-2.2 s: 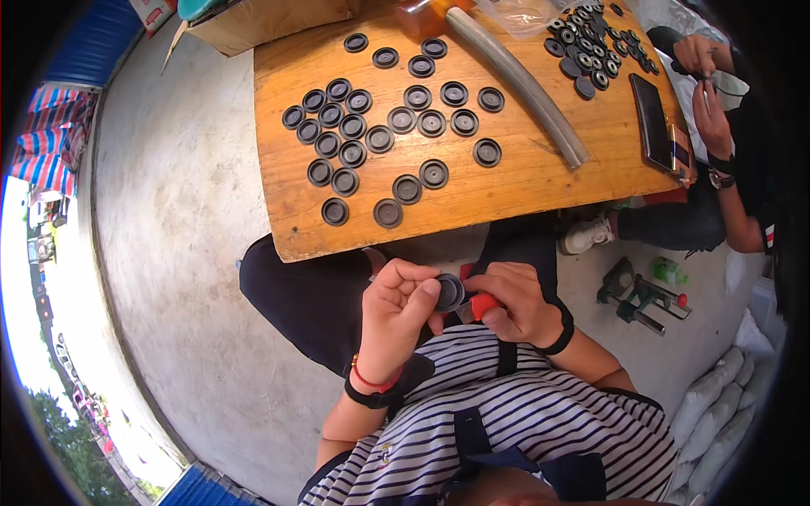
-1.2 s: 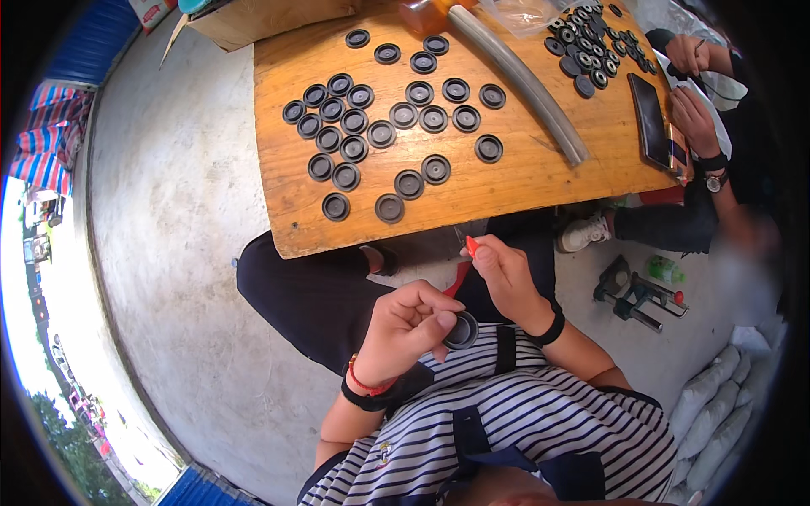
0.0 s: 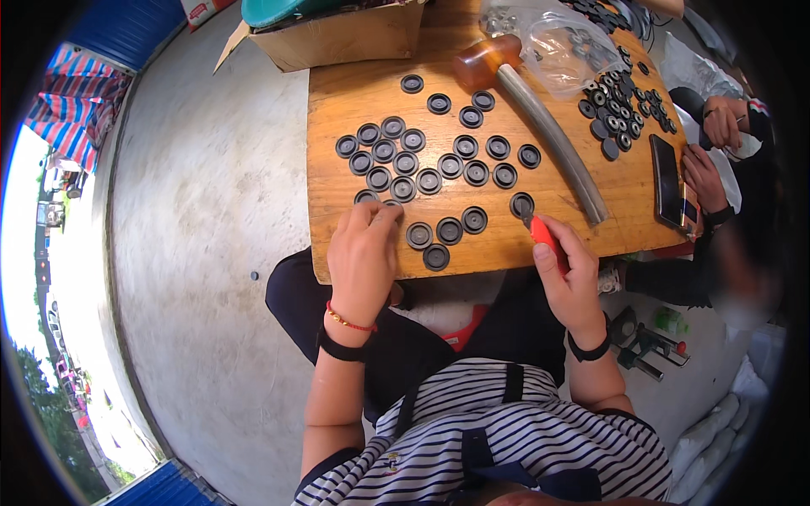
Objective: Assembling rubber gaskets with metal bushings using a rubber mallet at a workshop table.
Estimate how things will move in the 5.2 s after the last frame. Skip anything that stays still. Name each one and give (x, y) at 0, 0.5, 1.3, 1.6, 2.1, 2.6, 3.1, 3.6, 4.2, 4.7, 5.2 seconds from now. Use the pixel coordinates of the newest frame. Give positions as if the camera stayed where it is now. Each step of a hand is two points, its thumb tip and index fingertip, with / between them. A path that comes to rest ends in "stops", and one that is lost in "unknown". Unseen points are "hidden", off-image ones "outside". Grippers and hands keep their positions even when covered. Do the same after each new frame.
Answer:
black rubber gasket: (391, 206) (413, 227) (459, 320) (469, 321) (478, 337) (476, 337) (414, 249) (364, 200) hidden hidden hidden
red utility knife: (543, 237) (519, 308) (514, 325) (496, 335) (507, 346) (510, 342) (508, 295) (535, 276) (600, 160) stops
left hand: (393, 227)/(396, 213) (408, 244)/(405, 218) (454, 318)/(455, 313) (465, 321)/(460, 318) (473, 333)/(467, 331) (473, 333)/(466, 329) (413, 250)/(407, 242) (356, 188)/(347, 174) (437, 228)/(392, 182) (429, 204)/(369, 176) (422, 220)/(370, 183)
right hand: (536, 247)/(540, 220) (499, 325)/(511, 279) (511, 346)/(496, 301) (484, 351)/(488, 308) (495, 363)/(495, 322) (498, 356)/(497, 316) (498, 307)/(498, 280) (530, 287)/(529, 257) (541, 200)/(548, 159) (478, 197)/(514, 148) (491, 221)/(523, 174)

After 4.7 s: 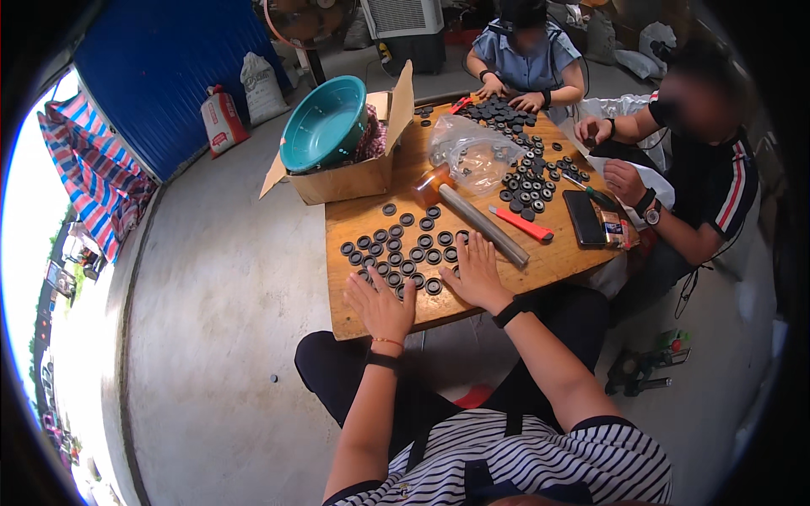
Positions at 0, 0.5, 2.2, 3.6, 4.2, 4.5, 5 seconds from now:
clear plastic bag of bushings: (473, 152) (473, 152) (407, 190) (349, 316) (347, 327) (366, 329) (355, 292)
left hand: (408, 283)/(367, 269) (404, 292)/(368, 274) (298, 239)/(328, 221) (306, 299)/(303, 313) (383, 368)/(356, 343) (376, 364)/(354, 342) (361, 319)/(355, 298)
right hand: (440, 273)/(460, 236) (450, 285)/(471, 252) (470, 155)/(453, 157) (361, 321)/(350, 319) (347, 316)/(348, 309) (366, 321)/(367, 314) (347, 304)/(346, 298)

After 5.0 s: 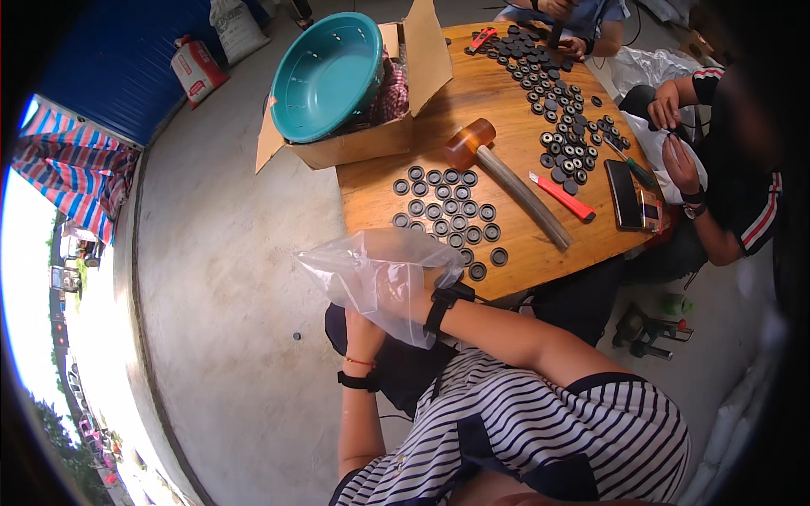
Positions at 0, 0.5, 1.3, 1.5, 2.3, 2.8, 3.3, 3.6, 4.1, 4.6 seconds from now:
clear plastic bag of bushings: (382, 278) (406, 256) (383, 264) (372, 261) (436, 96) (490, 50) (460, 111) stops
handful of metal bushings: hidden hidden (421, 245) (412, 234) (535, 291) (540, 291) (468, 286) (451, 305) (459, 300) (453, 313)
left hand: (391, 305)/(382, 282) (402, 289)/(382, 269) (407, 303)/(396, 290) (394, 299)/(379, 286) (352, 100)/(395, 84) (478, 80)/(466, 80) (468, 258)/(508, 261) (452, 280)/(480, 272) (456, 281)/(479, 275) (439, 287)/(454, 284)
right hand: (373, 288)/(371, 278) (386, 277)/(387, 255) (403, 218)/(398, 220) (400, 214)/(398, 224) (532, 268)/(525, 273) (539, 271)/(532, 273) (475, 300)/(468, 289) (460, 331)/(453, 319) (464, 322)/(456, 309) (524, 249)/(526, 246)

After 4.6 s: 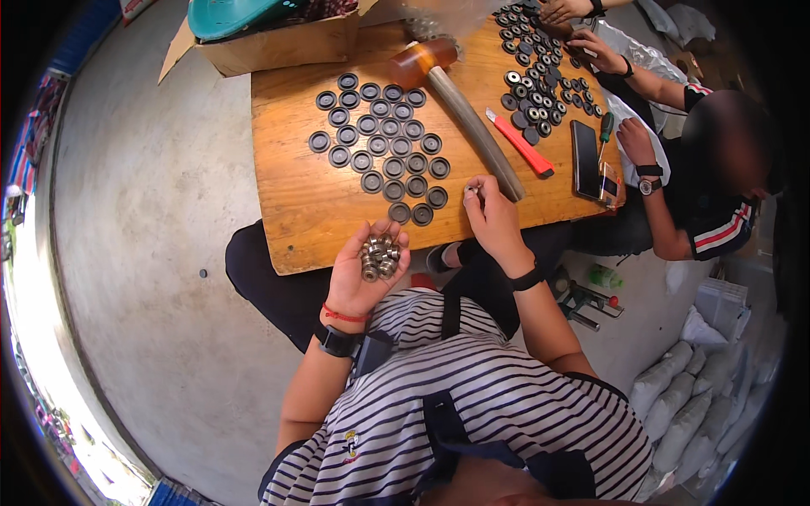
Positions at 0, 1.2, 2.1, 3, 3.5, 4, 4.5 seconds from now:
handful of metal bushings: (378, 257) (347, 230) (348, 238) stops
metal bushing: (471, 191) (432, 194) stops
left hand: (363, 223)/(382, 221) (325, 206)/(346, 194) (324, 211)/(345, 201) (326, 221)/(345, 209) (319, 217)/(338, 206) (324, 217)/(345, 205) (326, 215)/(349, 200)
right hand: (470, 192)/(472, 188) (442, 202)/(444, 187) (428, 220)/(431, 208) (394, 225)/(396, 207) (404, 221)/(400, 206) (397, 221)/(394, 204) (364, 249)/(362, 232)

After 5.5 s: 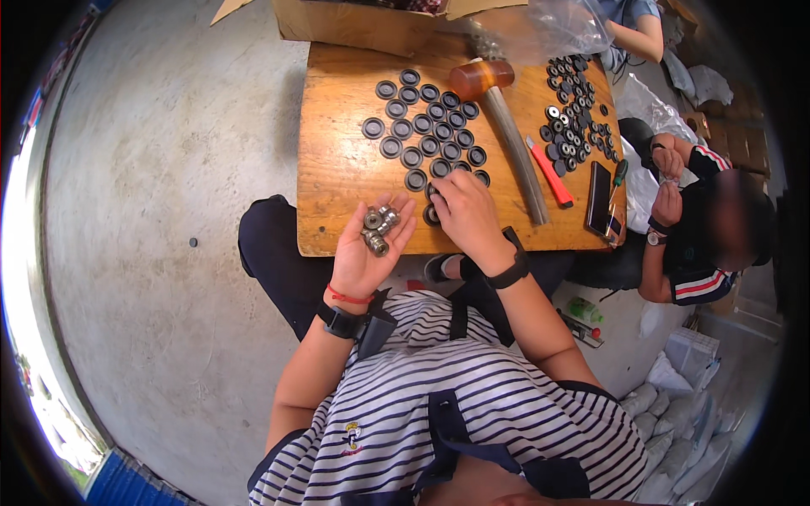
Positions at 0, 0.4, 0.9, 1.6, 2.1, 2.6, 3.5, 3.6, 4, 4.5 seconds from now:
handful of metal bushings: (378, 229) (378, 230) (376, 230) (393, 244) (418, 249) (406, 239) (414, 248) (415, 249) (411, 246) (407, 246)
metal bushing: hidden hidden hidden hidden (436, 236) (481, 180) stops
metal bushing: hidden hidden hidden hidden hidden hidden hidden (434, 225) (478, 154) (473, 154)
left hand: (360, 204)/(387, 195) (362, 205)/(391, 196) (361, 205)/(390, 198) (389, 210)/(412, 214) (423, 221)/(438, 231) (405, 215)/(423, 216) (421, 222)/(432, 235) (423, 224)/(432, 239) (415, 221)/(434, 224) (412, 216)/(430, 219)
right hand: (435, 200)/(435, 186) (402, 232)/(397, 209) (444, 204)/(448, 188) (446, 210)/(450, 190) (438, 244)/(438, 228) (483, 185)/(487, 175) (440, 231)/(436, 212) (434, 237)/(430, 221) (479, 164)/(483, 154) (474, 163)/(480, 155)

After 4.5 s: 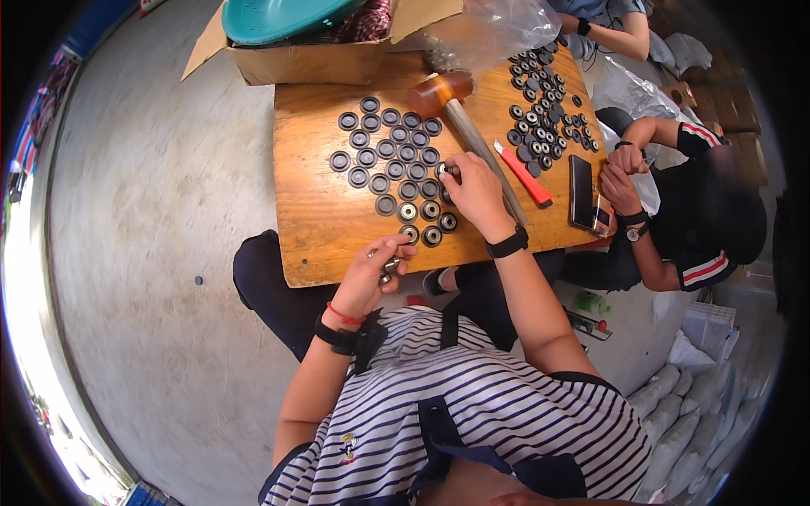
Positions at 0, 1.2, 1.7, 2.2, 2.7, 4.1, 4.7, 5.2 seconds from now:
metal bushing: hidden hidden hidden (383, 247) (410, 188) hidden (410, 188) (410, 188)
left hand: (388, 239)/(408, 240) (374, 237)/(402, 231) (360, 230)/(407, 239) (351, 232)/(406, 241) (349, 229)/(407, 233) (363, 225)/(407, 229) stops
right hand: (445, 178)/(451, 170) (435, 194)/(432, 182) (418, 211)/(419, 197) (390, 251)/(388, 236) (414, 195)/(414, 182) (391, 212)/(390, 198) (396, 246)/(392, 230) (389, 259)/(389, 249)

